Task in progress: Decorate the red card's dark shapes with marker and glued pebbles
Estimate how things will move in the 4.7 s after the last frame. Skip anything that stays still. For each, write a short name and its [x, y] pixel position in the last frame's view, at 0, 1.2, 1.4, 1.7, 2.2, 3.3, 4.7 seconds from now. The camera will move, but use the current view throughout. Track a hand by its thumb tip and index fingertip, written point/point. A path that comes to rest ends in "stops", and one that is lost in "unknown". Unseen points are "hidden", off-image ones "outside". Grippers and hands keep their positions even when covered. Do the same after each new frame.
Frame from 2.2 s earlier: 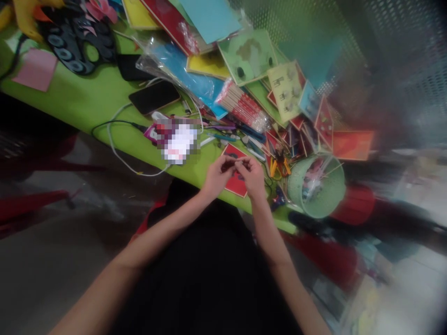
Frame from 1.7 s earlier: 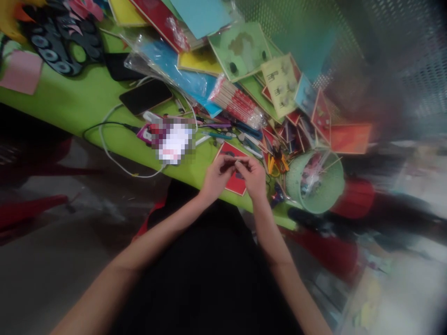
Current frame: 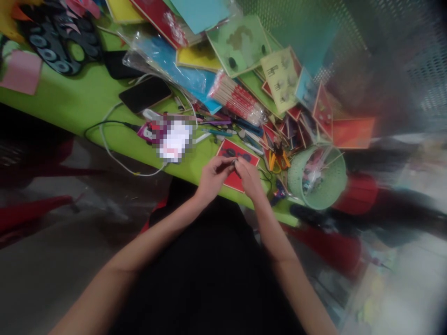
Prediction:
left hand: [235, 167]/[236, 161] [233, 170]/[232, 164] [233, 171]/[232, 165] [230, 168]/[230, 163] [227, 164]/[225, 160] [231, 165]/[230, 162] [238, 167]/[234, 165]
right hand: [234, 160]/[236, 171] [232, 165]/[235, 175] [232, 166]/[235, 176] [235, 166]/[238, 177] [225, 182]/[230, 193] [234, 168]/[231, 164] [237, 166]/[242, 176]

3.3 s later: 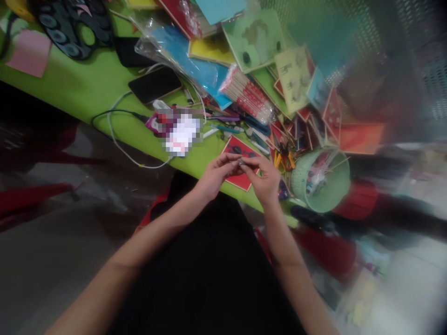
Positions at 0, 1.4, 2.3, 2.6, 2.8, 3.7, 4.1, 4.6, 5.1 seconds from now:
right hand: [243, 165]/[240, 161] [246, 163]/[249, 174] [246, 162]/[248, 175] [246, 162]/[247, 174] [245, 162]/[246, 175] [247, 162]/[247, 176] [247, 164]/[249, 175] [240, 167]/[241, 175] [239, 166]/[241, 176]

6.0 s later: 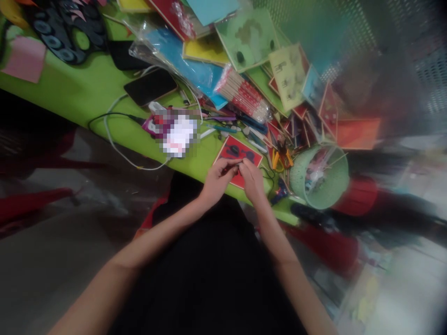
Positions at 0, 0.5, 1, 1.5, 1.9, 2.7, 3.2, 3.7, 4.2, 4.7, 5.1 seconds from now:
left hand: [239, 168]/[242, 162] [239, 167]/[242, 160] [239, 166]/[242, 160] [240, 165]/[243, 159] [241, 167]/[244, 161] [239, 167]/[240, 161] [241, 168]/[240, 165] [242, 166]/[238, 169] [241, 168]/[239, 171] stops

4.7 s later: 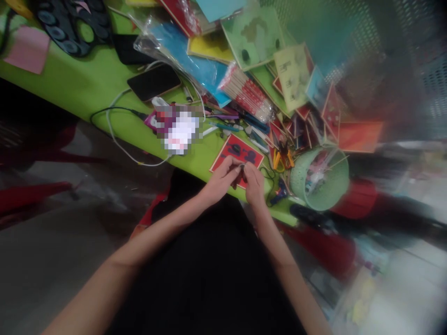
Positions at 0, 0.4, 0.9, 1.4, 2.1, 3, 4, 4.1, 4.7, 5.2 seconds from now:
small dark pebble-like craft piece: [242, 167] [242, 167] [246, 164] [245, 166] [247, 166] [243, 166] [242, 163] [242, 164] [237, 163] [237, 156]
left hand: [245, 167]/[242, 170] [246, 168]/[244, 169] [245, 170]/[249, 161] [246, 166]/[247, 163] [248, 165]/[245, 165] [244, 163]/[241, 167] [240, 163]/[244, 162] [239, 164]/[243, 163] [235, 162]/[238, 163] [234, 154]/[238, 156]
right hand: [246, 164]/[244, 179] [247, 164]/[246, 179] [250, 160]/[248, 176] [250, 163]/[247, 175] [247, 166]/[248, 176] [243, 169]/[242, 177] [240, 166]/[241, 173] [240, 166]/[240, 174] [235, 166]/[235, 173] [236, 160]/[234, 168]

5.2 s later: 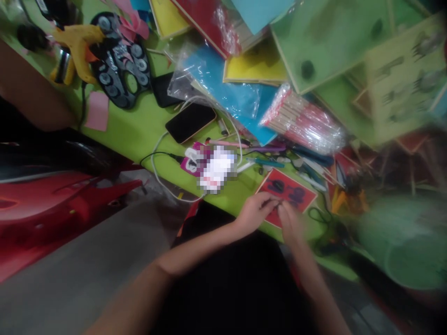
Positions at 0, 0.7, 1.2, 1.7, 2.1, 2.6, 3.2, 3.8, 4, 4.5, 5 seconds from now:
small dark pebble-like craft piece: [280, 202] [281, 206] [289, 238] [288, 256] [292, 265] [294, 269] [293, 260] [291, 255] [287, 252] stops
left hand: [276, 202]/[281, 203] [282, 210]/[285, 201] [289, 244]/[287, 237] [291, 261]/[286, 251] [297, 280]/[285, 260] [297, 280]/[288, 265] [293, 268]/[293, 256] [289, 260]/[291, 251] [286, 255]/[288, 250] [285, 253]/[285, 247] [289, 259]/[289, 250]
right hand: [278, 206]/[275, 213] [258, 239]/[259, 242] [290, 244]/[291, 231] [293, 263]/[294, 251] [291, 267]/[290, 256] [295, 270]/[291, 262] [296, 267]/[295, 270] [291, 261]/[291, 256] [290, 260]/[287, 252] [287, 259]/[287, 249] [287, 256]/[289, 246]

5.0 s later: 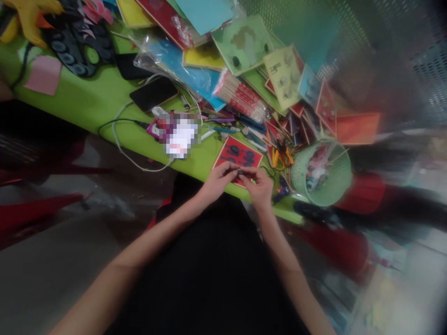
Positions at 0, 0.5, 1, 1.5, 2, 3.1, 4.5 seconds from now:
small dark pebble-like craft piece: [240, 171] [242, 169] [240, 172] [240, 171] [242, 171] [238, 172] [263, 160]
left hand: [240, 173]/[240, 172] [241, 171]/[242, 168] [239, 174]/[243, 171] [238, 173]/[243, 171] [239, 173]/[244, 171] [238, 172]/[239, 171] [213, 150]/[213, 153]
right hand: [239, 175]/[241, 170] [242, 173]/[246, 167] [243, 170]/[244, 183] [243, 169]/[242, 180] [246, 169]/[247, 181] [242, 168]/[244, 179] [258, 158]/[261, 156]

